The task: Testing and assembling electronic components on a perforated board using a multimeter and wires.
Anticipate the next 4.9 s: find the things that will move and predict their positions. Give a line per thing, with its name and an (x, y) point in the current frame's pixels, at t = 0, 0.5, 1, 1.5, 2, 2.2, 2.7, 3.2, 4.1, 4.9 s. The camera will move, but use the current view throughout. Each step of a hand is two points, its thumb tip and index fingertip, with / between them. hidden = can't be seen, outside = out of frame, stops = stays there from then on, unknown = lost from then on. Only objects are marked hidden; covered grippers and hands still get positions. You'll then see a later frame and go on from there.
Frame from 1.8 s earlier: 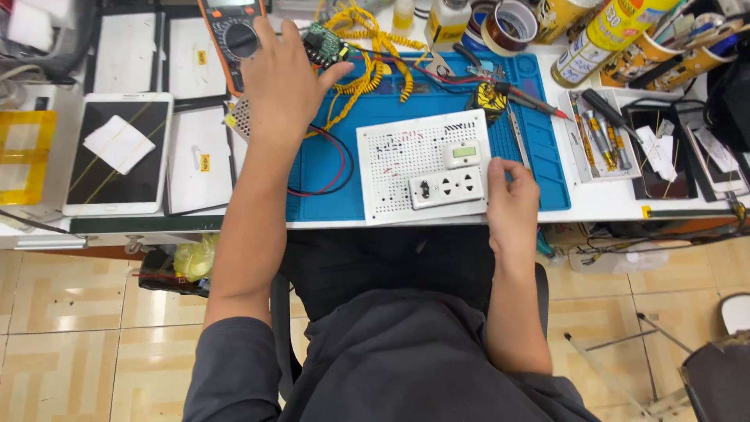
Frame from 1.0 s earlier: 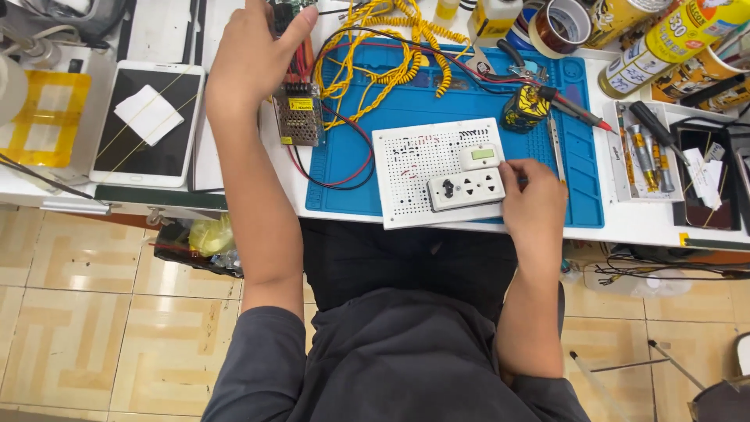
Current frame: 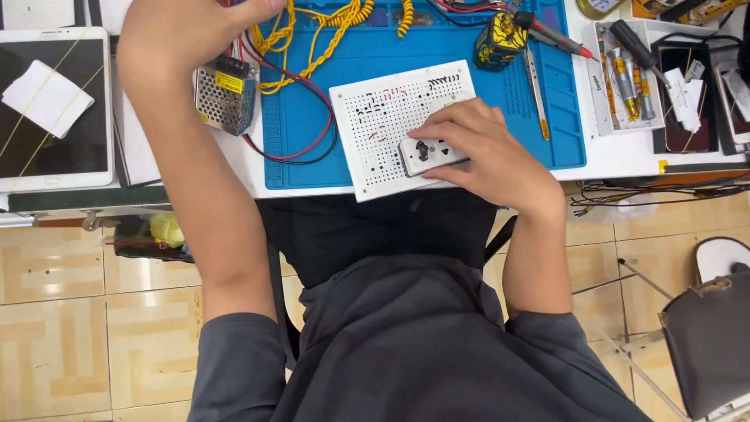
white perforated board with socket and switch: (407, 129) (402, 102) (414, 98) (420, 99) (418, 96) (419, 99) (418, 103) (420, 104) (415, 111) (442, 113)
metal tweezers with orange end: (537, 94) (537, 94) (537, 94) (537, 94) (537, 94) (537, 94) (537, 94) (533, 80) (538, 89) (668, 82)
left hand: (275, 3)/outside (279, 18)/(231, 20) outside (395, 58)/(400, 32) (397, 70)/(407, 34) (397, 73)/(407, 34) (399, 71)/(410, 32) (390, 25)/(412, 32) (380, 56)/(395, 37) (381, 103)/(403, 99)
right hand: (425, 184)/(411, 138) (405, 152)/(395, 109) (413, 149)/(408, 129) (413, 154)/(405, 137) (415, 150)/(409, 134) (414, 152)/(409, 135) (406, 166)/(415, 140) (545, 90)/(565, 77) (548, 98)/(546, 90) (632, 111)/(660, 79)

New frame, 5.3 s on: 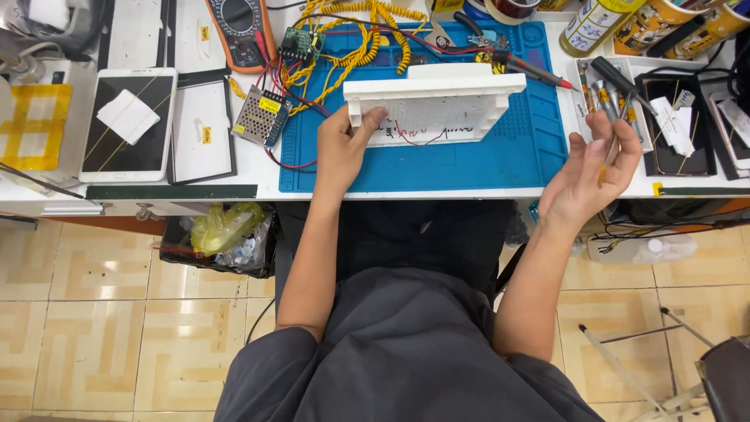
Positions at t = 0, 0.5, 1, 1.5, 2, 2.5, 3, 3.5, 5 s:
white perforated board with socket and switch: (431, 105) (435, 100) (433, 100) (411, 150) (396, 164) (389, 164) (389, 162) (388, 164) (398, 92)
metal tweezers with orange end: (616, 131) (515, 132) (542, 162) (530, 204) (483, 105) (444, 108) (445, 107) (439, 111) (483, 95)
left hand: (381, 112)/(384, 107) (377, 104)/(379, 95) (386, 123)/(377, 108) (386, 137)/(380, 116) (369, 146)/(357, 138) (371, 143)/(345, 137) (371, 140)/(346, 136) (370, 138)/(345, 136) (372, 12)/(396, 14)
right hand: (599, 144)/(620, 125) (518, 130)/(489, 129) (551, 163)/(517, 153) (516, 183)/(514, 169) (455, 105)/(445, 117) (415, 105)/(412, 121) (414, 107)/(412, 121) (414, 110)/(408, 124) (448, 93)/(476, 82)

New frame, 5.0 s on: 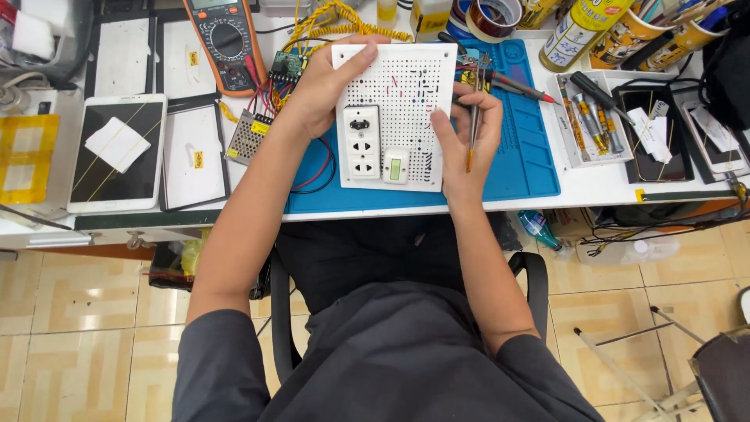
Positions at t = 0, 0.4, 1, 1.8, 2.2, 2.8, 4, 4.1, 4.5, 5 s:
white perforated board with socket and switch: (393, 117) (376, 109) (376, 113) (378, 112) (378, 111) (381, 112) (390, 101) stops
metal tweezers with orange end: (475, 117) (521, 150) (423, 82) (443, 92) (433, 95) (437, 88) (447, 94) (447, 95) (446, 93) (447, 87)
thin red jumper wire: (394, 83) (394, 83) (394, 83) (394, 83) (394, 83) (394, 83) (398, 65) stops
left hand: (365, 43)/(387, 43) (362, 41)/(367, 40) (363, 42)/(366, 41) (362, 40)/(363, 41) (363, 40)/(363, 41) (368, 42)/(367, 40) (381, 64)/(386, 52) (384, 68)/(391, 57) stops
right hand: (442, 118)/(468, 106) (528, 206)/(541, 103) (424, 86)/(409, 67) (420, 91)/(405, 80) (414, 94)/(396, 84) (420, 94)/(397, 81) (425, 83)/(413, 73) stops

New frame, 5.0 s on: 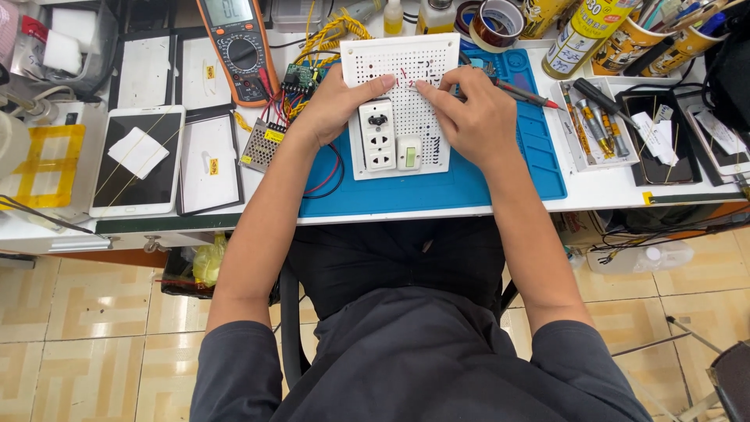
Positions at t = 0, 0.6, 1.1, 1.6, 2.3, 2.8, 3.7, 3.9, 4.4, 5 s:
white perforated board with socket and switch: (400, 108) (403, 108) (403, 109) (404, 111) (403, 109) (405, 110) (405, 110) (404, 111) (407, 109) (394, 87)
metal tweezers with orange end: (455, 94) (463, 104) (458, 105) (457, 97) (463, 94) (467, 96) (460, 95) (478, 114) (502, 108) (483, 111)
thin red jumper wire: (407, 77) (417, 81) (413, 83) (414, 82) (418, 84) (419, 87) (428, 82) (437, 77) (446, 82) (418, 116)
left hand: (394, 81)/(395, 65) (397, 85)/(400, 64) (395, 84)/(397, 61) (406, 80)/(395, 77) (397, 88)/(397, 65) (397, 89)/(397, 66) (398, 89)/(397, 65) (398, 91)/(397, 67) (399, 92)/(400, 68) (375, 88)/(380, 58)
right hand: (436, 90)/(420, 82) (438, 90)/(429, 80) (439, 92)/(425, 82) (438, 92)/(426, 93) (443, 91)/(424, 86) (438, 92)/(428, 85) (435, 94)/(424, 88) (452, 91)/(445, 84) (491, 92)/(486, 77) (470, 104)/(459, 74)

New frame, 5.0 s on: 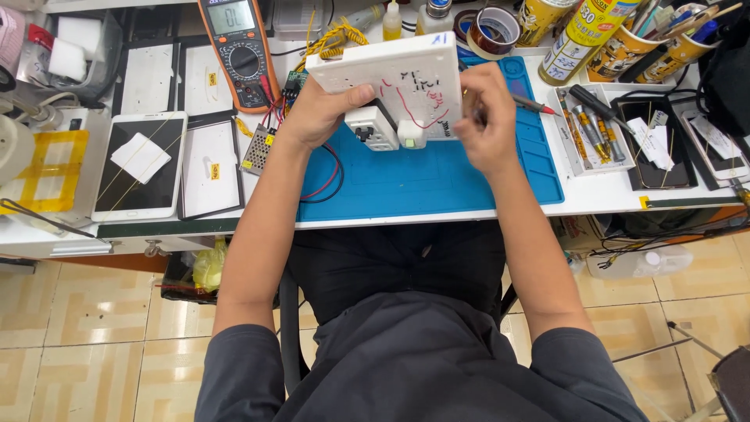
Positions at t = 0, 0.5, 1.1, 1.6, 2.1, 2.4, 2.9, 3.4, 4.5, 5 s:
white perforated board with socket and switch: (393, 91) (408, 79) (412, 83) (389, 72) (376, 76) (377, 80) (380, 82) (379, 81) (381, 93) (379, 94)
metal tweezers with orange end: (479, 115) (461, 142) (458, 140) (461, 123) hidden hidden hidden hidden hidden hidden
left hand: (373, 92)/(379, 64) (374, 77)/(362, 24) (340, 64)/(374, 73) (366, 67)/(370, 69) (356, 66)/(346, 58) (358, 71)/(345, 67) (359, 72)/(346, 68) (359, 71)/(348, 71) (362, 80)/(328, 62) (385, 160)/(393, 121)
right hand: (467, 107)/(456, 78) (457, 100)/(440, 100) (447, 99)/(441, 97) (461, 85)/(441, 72) (420, 120)/(410, 79) (421, 126)/(409, 104) (419, 125)/(407, 105) (428, 124)/(409, 103) (420, 124)/(407, 118) (418, 127)/(411, 128)

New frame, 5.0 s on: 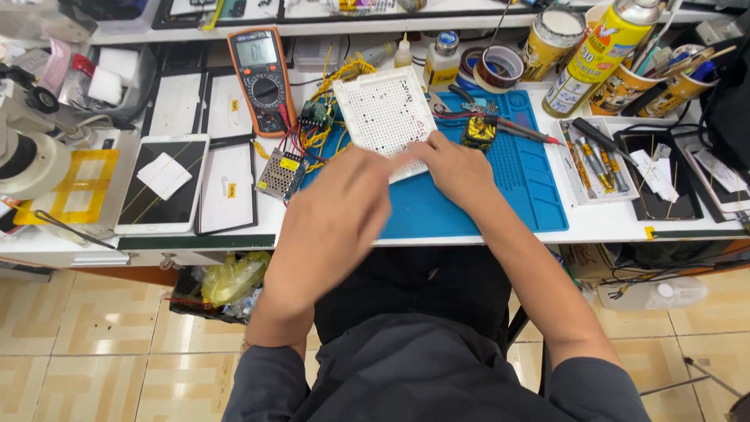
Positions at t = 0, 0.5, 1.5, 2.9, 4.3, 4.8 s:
left hand: (388, 183)/(395, 148) (466, 308)/(503, 285) (391, 139)/(400, 137) (396, 153)/(398, 146) (397, 153)/(397, 144) (394, 151)/(391, 149)

